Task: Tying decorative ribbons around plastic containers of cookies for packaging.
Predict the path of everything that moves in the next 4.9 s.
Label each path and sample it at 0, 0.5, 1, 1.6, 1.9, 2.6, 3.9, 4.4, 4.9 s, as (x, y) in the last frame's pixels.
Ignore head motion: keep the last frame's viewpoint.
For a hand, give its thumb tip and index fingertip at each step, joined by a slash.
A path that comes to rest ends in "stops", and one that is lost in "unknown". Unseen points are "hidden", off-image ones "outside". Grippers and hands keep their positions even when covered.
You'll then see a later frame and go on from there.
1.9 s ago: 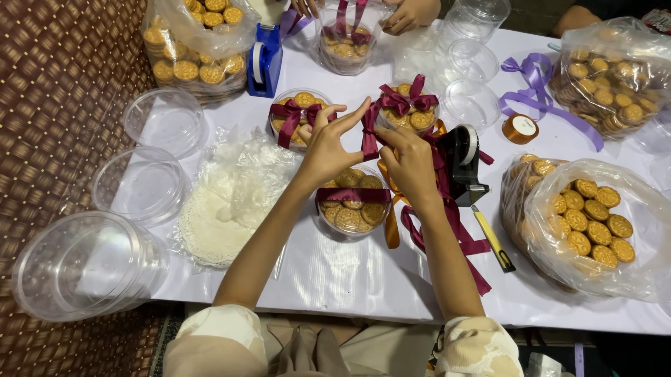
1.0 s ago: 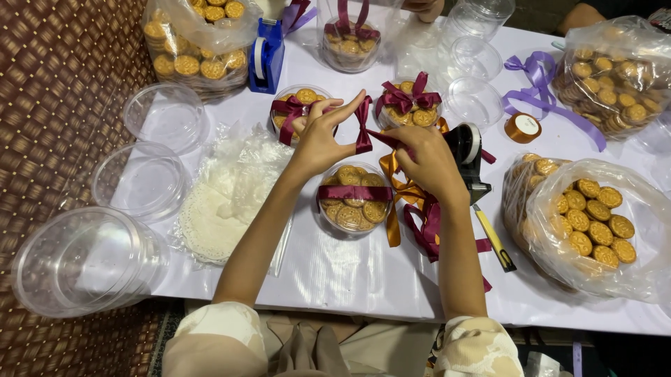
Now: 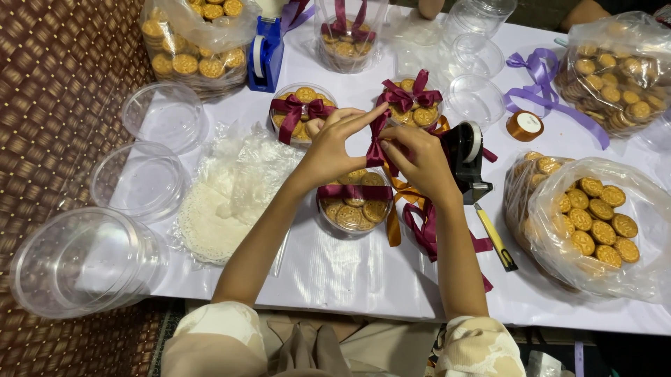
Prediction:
maroon satin ribbon bow: (377, 137) (382, 147) (380, 150) (359, 149) (360, 144) (359, 137) (356, 129) (358, 133) (359, 125)
left hand: (384, 159)/(383, 105) (390, 160)/(395, 110) (371, 144)/(378, 116) (355, 142)/(367, 109) (365, 149)/(372, 104) (367, 144)/(369, 101) (367, 129)/(365, 99) (366, 148)/(359, 87) (356, 154)/(357, 77)
right hand: (385, 145)/(379, 137) (392, 131)/(380, 125) (380, 144)/(387, 142) (370, 161)/(374, 161) (391, 143)/(390, 149) (396, 143)/(408, 129) (372, 156)/(367, 119) (397, 146)/(392, 148) (397, 140)/(401, 119)

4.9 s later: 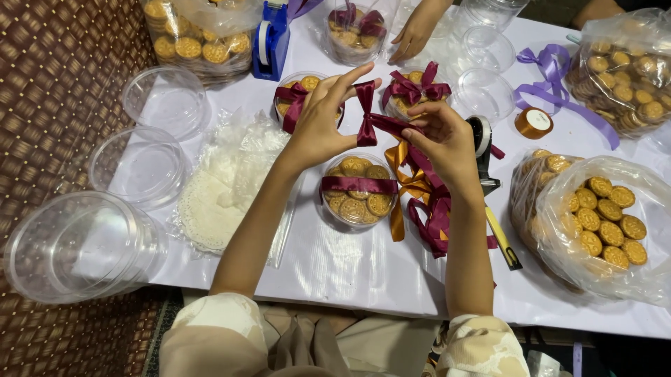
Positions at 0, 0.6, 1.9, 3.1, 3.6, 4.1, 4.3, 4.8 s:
maroon satin ribbon bow: (368, 117) (373, 113) (347, 99) (383, 123) (381, 120) (382, 129) (383, 130) (423, 116)
left hand: (363, 148)/(368, 67) (367, 143)/(365, 67) (356, 124)/(342, 52) (386, 144)/(370, 66) (387, 143)/(365, 62) (366, 157)/(372, 70) (388, 147)/(383, 90) (390, 152)/(411, 114)
right hand: (406, 135)/(411, 113) (408, 134)/(406, 114) (439, 119)/(453, 93) (390, 145)/(383, 136) (390, 130)/(387, 129) (389, 137)/(386, 133) (392, 130)/(386, 130) (433, 116)/(424, 116)

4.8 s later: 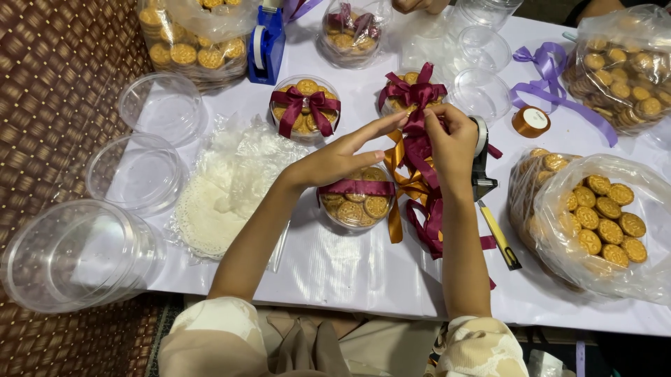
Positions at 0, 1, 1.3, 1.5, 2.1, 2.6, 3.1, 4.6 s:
maroon satin ribbon bow: (418, 115) (380, 130) (393, 132) (391, 131) (387, 139) (392, 128) (390, 124) (389, 143)
left hand: (385, 153)/(406, 113) (367, 123)/(367, 105) (380, 123)/(370, 99) (387, 140)/(378, 108) (385, 150)/(381, 115) (392, 132)/(376, 102) (388, 130)/(382, 103) (385, 143)/(384, 110)
right hand: (429, 115)/(419, 115) (390, 142)/(394, 92) (403, 127)/(403, 121) (402, 125)/(402, 122) (386, 142)/(387, 131) (396, 126)/(393, 124) (391, 128)/(392, 123) (390, 143)/(387, 133)

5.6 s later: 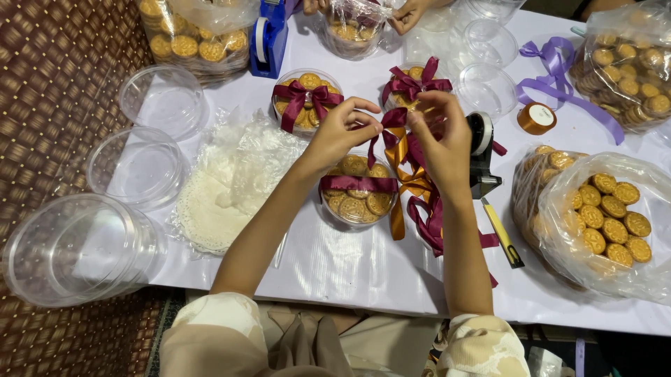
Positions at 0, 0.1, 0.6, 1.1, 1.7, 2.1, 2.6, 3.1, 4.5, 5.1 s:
maroon satin ribbon bow: (389, 124) (381, 113) (382, 114) (383, 114) (391, 121) (365, 101) (380, 141) (372, 158) (360, 187) (356, 187)
left hand: (379, 130)/(379, 108) (375, 119)/(371, 103) (375, 114)/(369, 102) (382, 126)/(371, 103) (386, 129)/(378, 100) (357, 104)/(347, 82) (371, 146)/(379, 121) (376, 143)/(376, 123) (344, 218)/(357, 185) (343, 217)/(353, 189)
right hand: (406, 113)/(417, 96) (432, 104)/(436, 101) (376, 130)/(390, 126) (382, 125)/(384, 123) (389, 131)/(394, 145) (373, 158)/(375, 163) (394, 137)/(396, 99) (388, 159)/(387, 150) (370, 178)/(374, 170) (364, 202)/(358, 197)

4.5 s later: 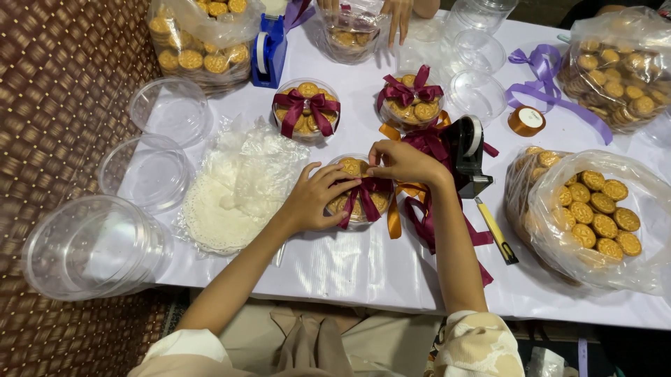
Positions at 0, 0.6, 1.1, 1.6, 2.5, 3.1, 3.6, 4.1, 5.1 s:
right hand: (372, 177)/(375, 169) (367, 199)/(361, 194) (373, 198)/(362, 184) (375, 199)/(362, 185) (507, 154)/(495, 154) (475, 160)/(472, 168) (476, 163)/(475, 165) (490, 155)/(484, 159) (480, 192)/(486, 200)

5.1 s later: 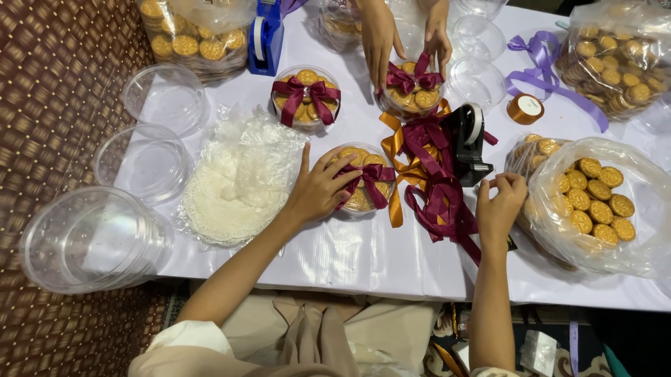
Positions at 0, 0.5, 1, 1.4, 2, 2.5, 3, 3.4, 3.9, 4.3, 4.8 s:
left hand: (353, 196)/(361, 171) (353, 192)/(358, 173) (348, 190)/(357, 171) (347, 190)/(352, 175) (345, 190)/(353, 176) (338, 186)/(351, 174) (339, 186)/(354, 174) (338, 187)/(359, 174) (336, 181)/(357, 173) (340, 179)/(360, 176) (343, 180)/(358, 179)
right hand: (482, 183)/(488, 190) (359, 170)/(376, 132) (383, 161)/(383, 141) (367, 164)/(364, 165) (364, 166)/(361, 166) (366, 168)/(362, 167) stops

